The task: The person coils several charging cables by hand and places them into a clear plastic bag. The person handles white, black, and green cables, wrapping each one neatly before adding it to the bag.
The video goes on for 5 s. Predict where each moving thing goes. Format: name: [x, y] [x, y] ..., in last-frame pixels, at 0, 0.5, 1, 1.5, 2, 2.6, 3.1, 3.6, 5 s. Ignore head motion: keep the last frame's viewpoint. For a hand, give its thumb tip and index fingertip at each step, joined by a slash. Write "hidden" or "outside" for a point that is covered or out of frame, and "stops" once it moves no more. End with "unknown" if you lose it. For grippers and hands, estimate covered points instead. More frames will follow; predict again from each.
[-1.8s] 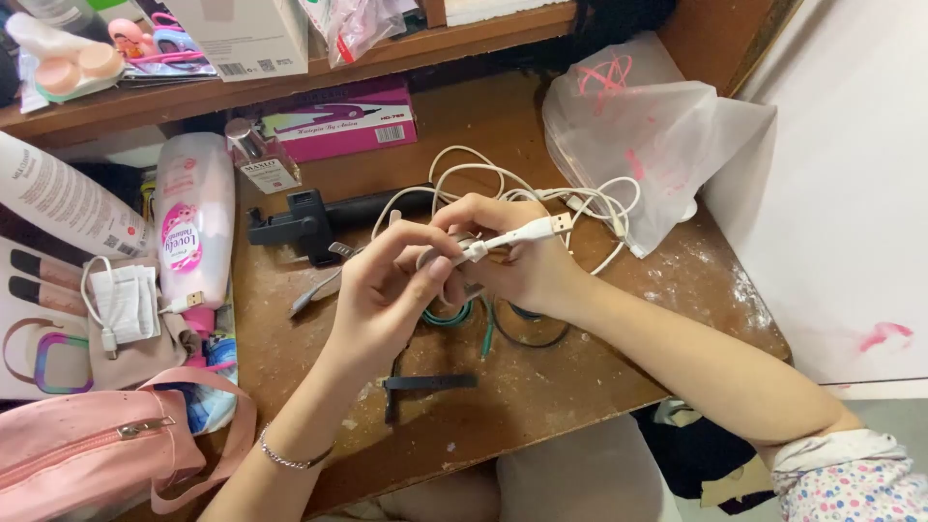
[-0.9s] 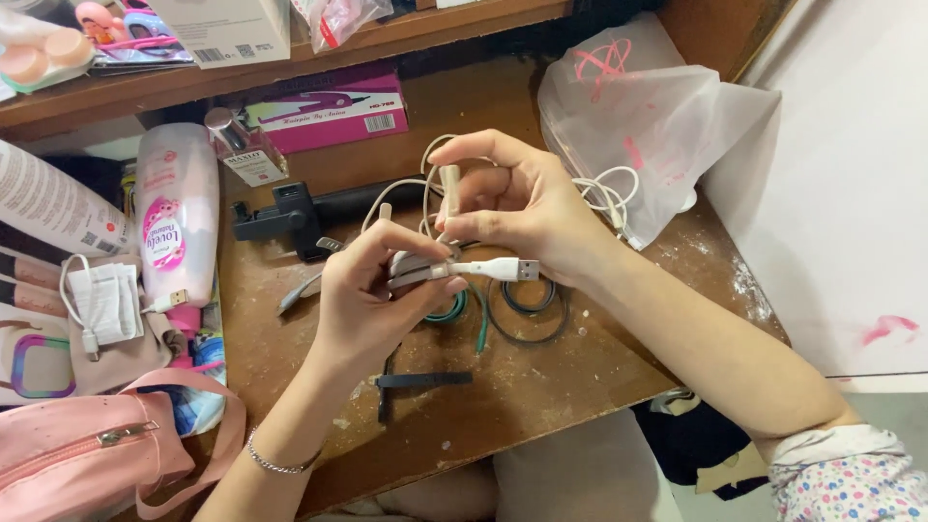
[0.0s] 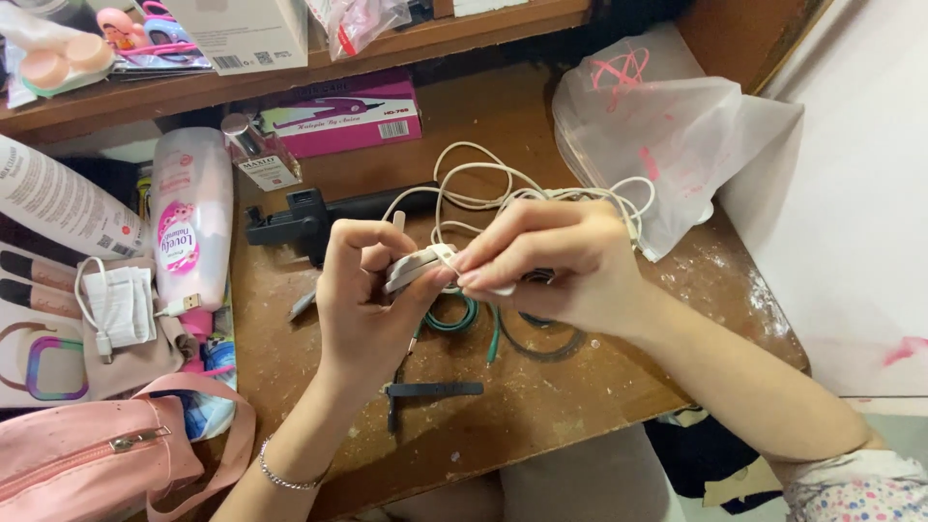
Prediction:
white coiled USB cable with strap: [423, 268] [432, 254] [425, 249] [360, 235] [377, 291] [393, 280] [402, 292] stops
thick off-white USB cable: [486, 193] [486, 193] [486, 193] [486, 193] [455, 218] [517, 167] [617, 75] [625, 71] outside
left hand: [445, 263]/[408, 242] [411, 253]/[404, 236] [402, 238]/[399, 228] [341, 189]/[357, 189] [381, 276]/[387, 265] [401, 253]/[403, 241] [427, 271]/[422, 258] [446, 233]/[446, 204] unknown
right hand: [459, 291]/[469, 291] [454, 300]/[447, 298] [452, 293]/[440, 292] [476, 219]/[468, 203] [449, 244]/[461, 247] [527, 145]/[498, 152] [713, 19]/[661, 72] outside/[667, 23] outside

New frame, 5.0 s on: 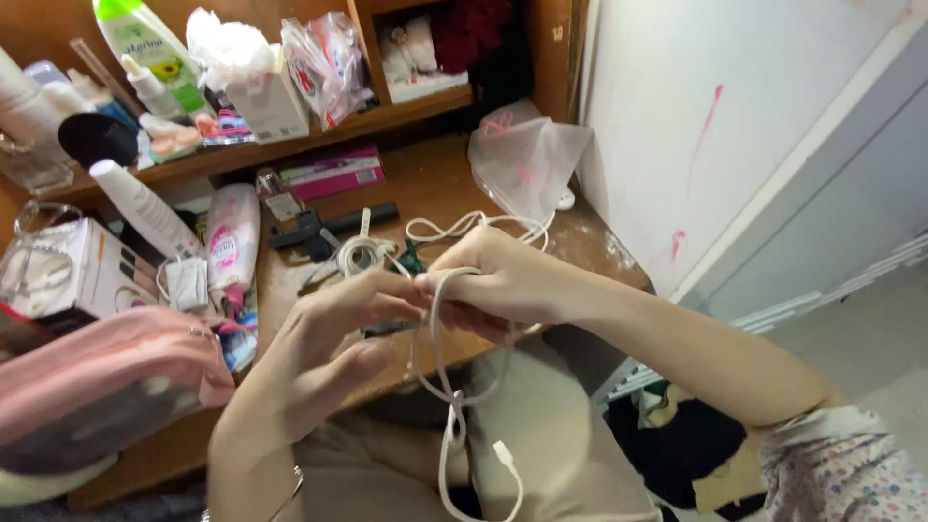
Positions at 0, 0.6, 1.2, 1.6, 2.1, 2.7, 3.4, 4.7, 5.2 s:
thick off-white USB cable: [457, 355] [360, 286] [354, 201] [381, 190] [391, 197] [389, 214] [413, 171] [404, 213] [411, 159]
left hand: [410, 355]/[441, 318] [320, 282]/[334, 270] [338, 180]/[357, 187] [376, 205]/[387, 186] [367, 207]/[378, 210] [376, 205]/[387, 214] [397, 239]/[422, 225] [370, 211]/[378, 239] [391, 226]/[424, 240]
right hand: [421, 286]/[451, 332] [447, 258]/[433, 274] [403, 136]/[406, 168] [399, 137]/[371, 128] [383, 198]/[378, 201] [406, 214]/[385, 252] [418, 152]/[398, 137] [411, 201]/[368, 219] [405, 153]/[384, 146]

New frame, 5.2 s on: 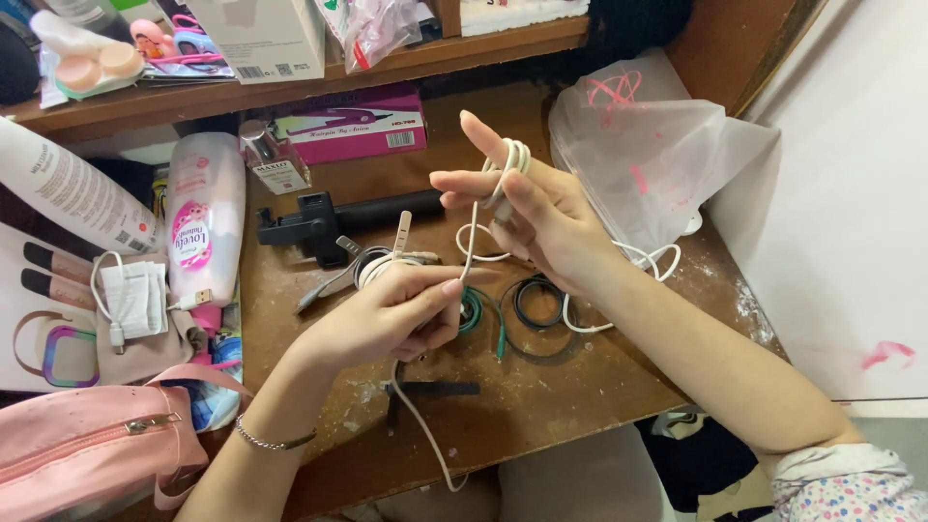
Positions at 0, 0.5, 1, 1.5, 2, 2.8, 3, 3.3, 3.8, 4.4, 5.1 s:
thick off-white USB cable: [505, 171] [463, 211] [455, 277] [482, 243] [468, 222] [458, 257] [476, 278] [509, 225] [478, 201] [447, 266] [547, 174]
left hand: [462, 287]/[503, 298] [433, 277]/[455, 293] [428, 260]/[435, 291] [435, 250]/[439, 296] [449, 268]/[463, 311] [425, 278]/[427, 301] [422, 282]/[429, 301] [449, 281]/[470, 313] [458, 312]/[506, 326] [408, 338]/[448, 336] [439, 286]/[478, 296]
right hand: [511, 179]/[459, 135] [457, 227]/[457, 253] [467, 266]/[473, 327] [517, 235]/[438, 219] [456, 256]/[417, 210] [464, 263]/[490, 297] [495, 260]/[515, 303] [554, 223]/[496, 249] [469, 237]/[426, 177] [460, 284]/[466, 300] [603, 148]/[559, 154]

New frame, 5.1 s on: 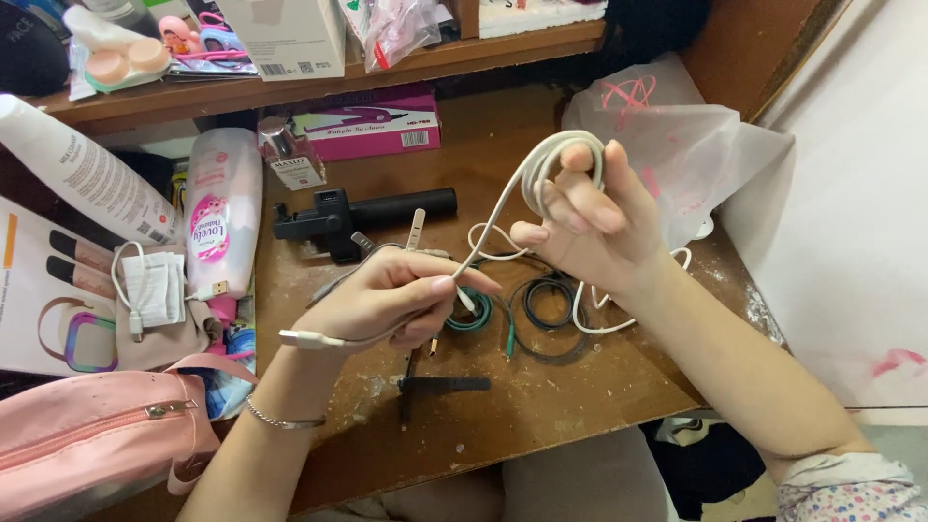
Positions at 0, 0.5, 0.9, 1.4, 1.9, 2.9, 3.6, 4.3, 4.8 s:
thick off-white USB cable: [560, 174] [499, 186] [461, 244] [498, 275] [490, 225] [456, 236] [451, 230] [460, 227] [452, 224]
left hand: [451, 282]/[489, 293] [477, 328]/[519, 351] [444, 281]/[463, 320] [438, 249]/[463, 251] [460, 246]/[468, 234] [454, 242]/[431, 217] [445, 238]/[430, 215] [454, 241]/[446, 211] [438, 238]/[432, 222]
right hand: [616, 150]/[573, 154] [496, 224]/[455, 159] [469, 273]/[466, 272] [518, 258]/[515, 312] [524, 211]/[482, 243] [470, 238]/[436, 219] [466, 235]/[447, 227] [468, 240]/[461, 224] [464, 234]/[445, 199]

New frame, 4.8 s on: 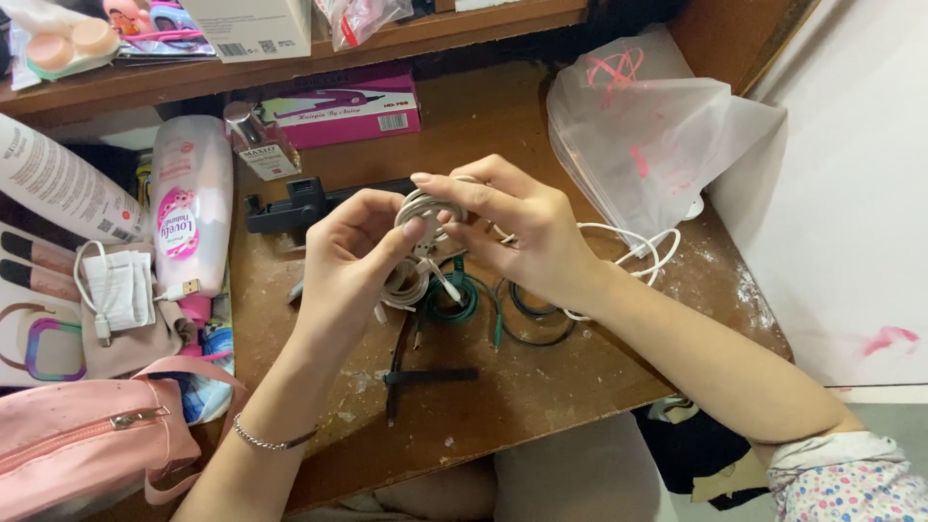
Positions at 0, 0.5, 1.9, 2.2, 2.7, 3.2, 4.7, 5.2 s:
thick off-white USB cable: [434, 210] [438, 204] [391, 215] [401, 217] [392, 201] [375, 187] [364, 206] [364, 206]
thin white charging cable: [626, 254] [626, 254] [626, 254] [626, 254] [626, 254] [575, 250] [547, 206] [584, 229]
left hand: [420, 225]/[413, 208] [415, 228]/[402, 210] [380, 195]/[392, 191] [394, 203]/[395, 189] [395, 201]/[375, 174] [381, 192]/[328, 136] [415, 226]/[436, 215] [449, 243]/[512, 195]
right hand: [447, 220]/[424, 184] [455, 193]/[435, 149] [454, 232]/[445, 231] [444, 217]/[428, 203] [477, 175]/[476, 190] [512, 180]/[519, 189] [529, 171]/[493, 165] [552, 180]/[513, 145]

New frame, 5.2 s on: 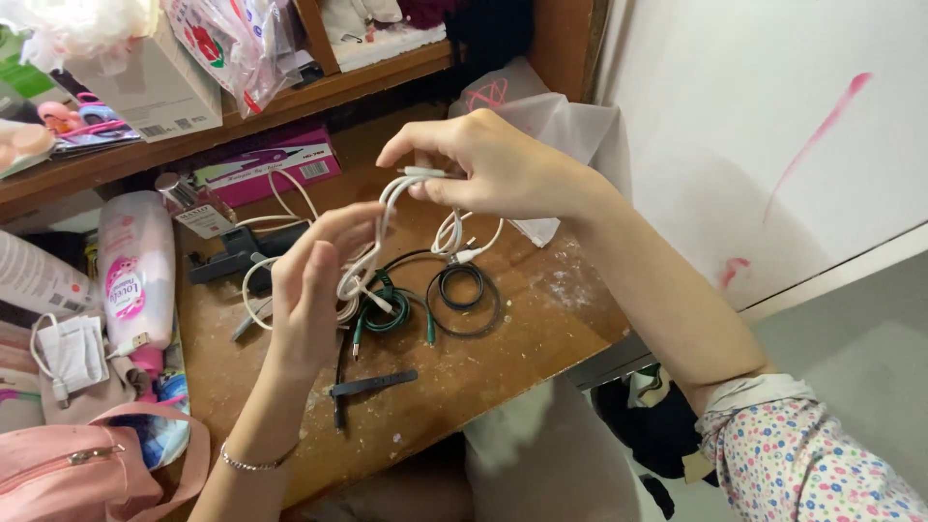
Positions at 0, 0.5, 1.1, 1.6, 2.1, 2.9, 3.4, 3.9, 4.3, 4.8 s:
thin white charging cable: [406, 210] [358, 211] [393, 185] [406, 184] stops
black cable with velcro strap: [463, 296] [463, 296] [463, 296] [463, 296] [475, 293] [320, 144] [234, 134] [178, 158] [181, 162] [171, 196]
left hand: [319, 242]/[384, 204] [393, 231]/[369, 146] [415, 281]/[403, 286] [466, 297]/[457, 256] [448, 275]/[460, 249] [304, 119]/[300, 87] [242, 99]/[203, 73] [215, 127]/[150, 105] [197, 131]/[179, 102] [192, 156]/[206, 143]
right hand: [418, 187]/[378, 166] [346, 157]/[296, 152] [417, 171]/[381, 153] [412, 215]/[371, 188] [444, 217]/[391, 192] [418, 135]/[402, 137] [382, 234]/[397, 263] [381, 300]/[379, 315] [369, 277]/[373, 294] [385, 284]/[398, 310]

